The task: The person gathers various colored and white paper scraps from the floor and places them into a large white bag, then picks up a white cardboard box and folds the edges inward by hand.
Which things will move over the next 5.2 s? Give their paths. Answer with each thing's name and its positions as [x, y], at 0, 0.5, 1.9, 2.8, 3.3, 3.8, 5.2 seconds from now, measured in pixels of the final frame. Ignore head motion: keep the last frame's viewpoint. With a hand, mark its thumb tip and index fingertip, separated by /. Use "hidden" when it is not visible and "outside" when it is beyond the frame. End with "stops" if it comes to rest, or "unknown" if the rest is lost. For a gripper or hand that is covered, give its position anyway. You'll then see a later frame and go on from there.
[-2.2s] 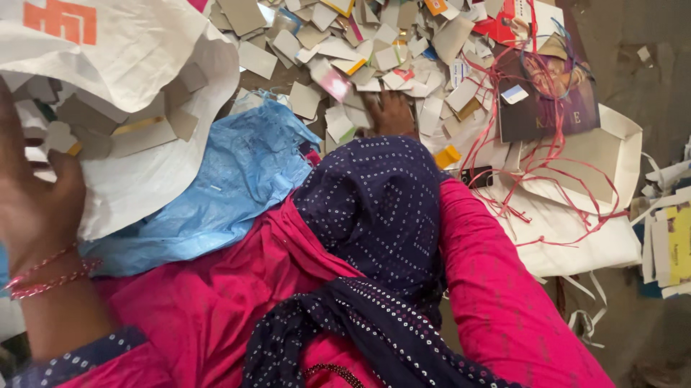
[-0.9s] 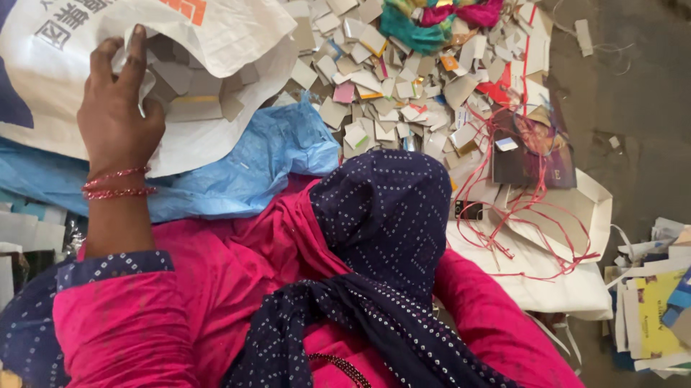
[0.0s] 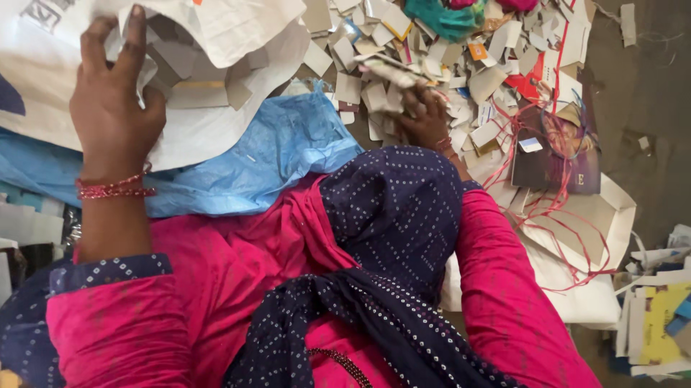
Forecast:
large white printed sack: [140, 59] [139, 64] [58, 27] outside outside outside outside
handful of cardboard scraps: [397, 75] [400, 83] [406, 98] [182, 62] [167, 53] [169, 52] [172, 57]
left hand: [145, 90]/[139, 18] [146, 89]/[134, 21] [127, 93]/[120, 20] [127, 83]/outside [115, 101]/[76, 18] [113, 98]/[76, 22] [115, 105]/[84, 35]
right hand: [393, 127]/[388, 112] [382, 127]/[396, 61] [427, 102]/[409, 89] [366, 99]/[365, 83] [412, 99]/[450, 103] [417, 92]/[449, 90] [462, 124]/[484, 146]

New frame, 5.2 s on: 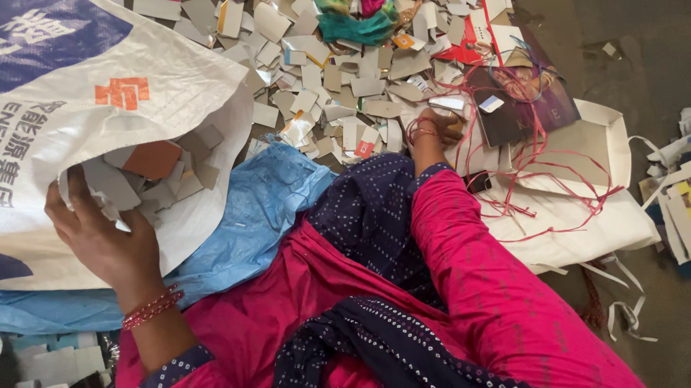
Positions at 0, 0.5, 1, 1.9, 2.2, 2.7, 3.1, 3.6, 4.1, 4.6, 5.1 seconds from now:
large white printed sack: [97, 124] [96, 128] [97, 128] [92, 151] [98, 149] [98, 148] [87, 139] [92, 140] [93, 153] [108, 163] [70, 179]
tangled red string: [540, 178] [540, 178] [540, 178] [540, 178] [540, 178] [540, 178] [539, 193] [538, 168] [531, 172] stops
dark purple printed card: [523, 99] [523, 99] [523, 99] [523, 99] [523, 99] [523, 99] [515, 106] [512, 99] [513, 89] stops
handful of cardboard scraps: [151, 167] [149, 169] [152, 169] [144, 184] [155, 182] [150, 184] [154, 180] [155, 175] [161, 188] [160, 187] [159, 196]
small yellow card scrap: [437, 176] [437, 176] [437, 176] [437, 176] [437, 176] [437, 176] [437, 176] [437, 176] [416, 162] [397, 150] [380, 138]
left hand: [124, 222]/[82, 181] [121, 218]/[77, 174] [125, 212]/[84, 175] [125, 230]/[93, 188] [138, 231]/[116, 194] [133, 229]/[105, 193] [137, 228]/[114, 195] [136, 228]/[115, 190] [145, 233]/[125, 203] [154, 228]/[132, 196] [153, 236]/[136, 202]
right hand: [430, 105]/[460, 114] [371, 110]/[378, 114] [413, 104]/[417, 101] [548, 104]/[568, 97] [443, 128]/[461, 122] [453, 154]/[458, 153] [506, 122]/[509, 119] [520, 114]/[535, 89] [374, 106]/[366, 98] [442, 163]/[455, 149] [395, 141]/[401, 111]

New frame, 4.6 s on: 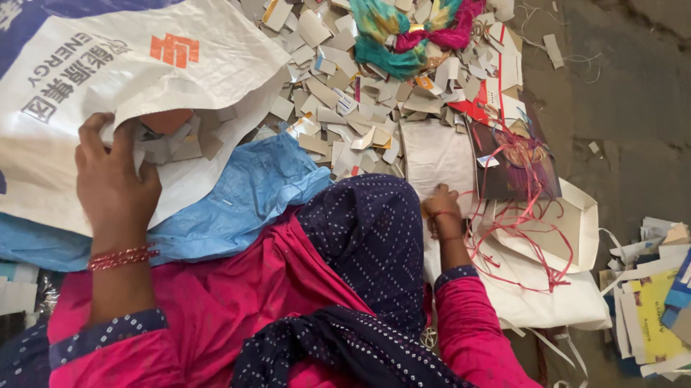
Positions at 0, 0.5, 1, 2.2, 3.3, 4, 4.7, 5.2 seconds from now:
large white printed sack: [124, 86] [78, 88] [78, 107] [40, 130] [60, 155] [80, 140] [79, 136] [58, 95]
blue plastic sack: [221, 216] [221, 216] [221, 216] [221, 216] [221, 216] [221, 216] [221, 216] [179, 233]
handful of cardboard scraps: [167, 129] [164, 137] [162, 136] [136, 125] [123, 142] [134, 128] [163, 131] hidden
handful of grey paper scraps: hidden hidden hidden hidden hidden [312, 105] [267, 101] [189, 132]
small yellow card scrap: [397, 171] [385, 153] hidden hidden hidden [364, 114] stops
left hand: [145, 168]/[136, 128] [142, 176]/[138, 135] [143, 174]/[137, 134] [124, 142]/[120, 104] [107, 154]/[70, 98] [108, 147]/[79, 90] [130, 156]/[85, 94] [121, 163]/[77, 92]
right hand: [427, 197]/[440, 188] [392, 163]/[405, 138] [360, 180]/[349, 156] [317, 136]/[311, 98] [289, 89]/[283, 85] [305, 137]/[315, 94] [281, 94]/[291, 76] [260, 173]/[261, 157]

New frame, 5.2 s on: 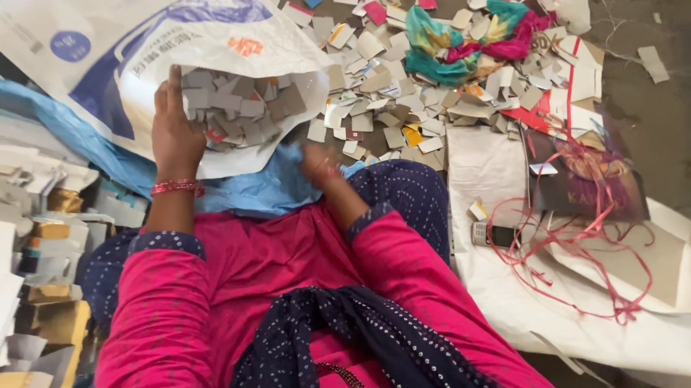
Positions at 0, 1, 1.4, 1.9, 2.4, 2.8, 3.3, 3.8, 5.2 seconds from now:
large white printed sack: [162, 65] [169, 15] [177, 23] [187, 40] [212, 46] [218, 37] [222, 42] [196, 45] [213, 68]
blue plastic sack: [221, 194] [220, 162] [213, 182] [240, 161] stops
handful of grey paper scraps: [243, 108] [223, 83] [220, 80] hidden hidden hidden hidden hidden hidden
left hand: [191, 123]/[173, 64] [189, 102]/[145, 34] [177, 98]/[152, 49] [186, 117]/[178, 86] [207, 125]/[199, 92] [204, 113]/[212, 80] [161, 102]/[150, 80] [166, 105]/[163, 100] [206, 146]/[190, 119]
right hand: [299, 166]/[304, 154] [289, 198]/[283, 188] [283, 257]/[282, 257] [413, 189]/[407, 168] [461, 193]/[463, 183] [401, 188]/[393, 169] [384, 109]/[392, 87] [327, 141]/[327, 138] [408, 162]/[417, 157]

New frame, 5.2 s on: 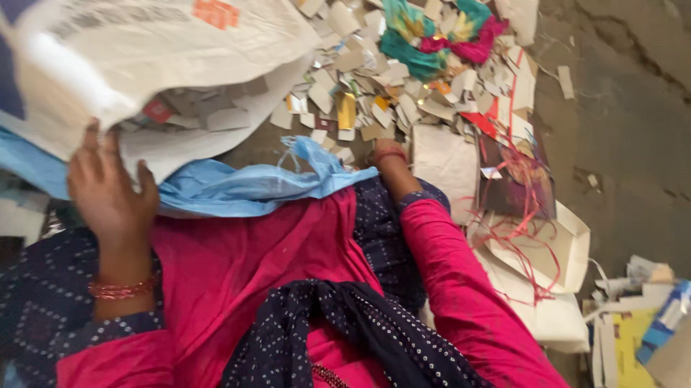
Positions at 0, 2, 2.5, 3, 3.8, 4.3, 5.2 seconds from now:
large white printed sack: [140, 65] hidden [208, 102] [186, 79] [130, 22] [136, 25] [60, 45]
tangled red string: [524, 237] [498, 248] [546, 275] [548, 260] [525, 275] stops
handful of mixed paper scraps: hidden hidden hidden hidden [377, 63] [367, 52] [216, 91]
right hand: [372, 160]/[381, 153] [499, 234]/[504, 227] [595, 311]/[617, 318] [517, 227]/[529, 218] [347, 85]/[382, 53] [367, 69]/[370, 48] [244, 86]/[249, 53]

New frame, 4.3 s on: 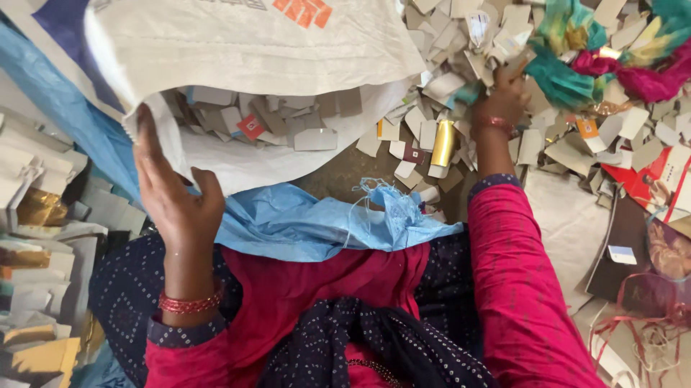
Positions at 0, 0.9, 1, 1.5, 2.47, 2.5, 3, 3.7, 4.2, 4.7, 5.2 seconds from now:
large white printed sack: [238, 65] [153, 100] [190, 78] outside [194, 128] [197, 126] [234, 128] [260, 146] [233, 104] [245, 46] [235, 41]
strip of brown tape: hidden hidden [345, 149] [355, 57] [472, 172] [474, 172] [635, 271] [632, 387] stops
handful of mixed paper scraps: [491, 70] [307, 109] [256, 127] [151, 6] hidden hidden hidden hidden hidden hidden hidden
left hand: [188, 170]/[139, 118] [186, 194]/[140, 135] [178, 195]/[123, 135] outside [213, 196]/[204, 164] [216, 200]/[211, 167] [211, 230]/[226, 223] [199, 201]/[196, 178] [185, 185]/[178, 181] [162, 181]/[177, 175] [202, 181]/[186, 145]
right hand: [484, 91]/[497, 67] [339, 111]/[353, 73] [363, 95]/[377, 79] outside [556, 164]/[559, 138] [558, 167]/[568, 142] outside [463, 216]/[461, 205] [429, 178]/[432, 162] [424, 155]/[426, 129] [410, 153]/[468, 109]

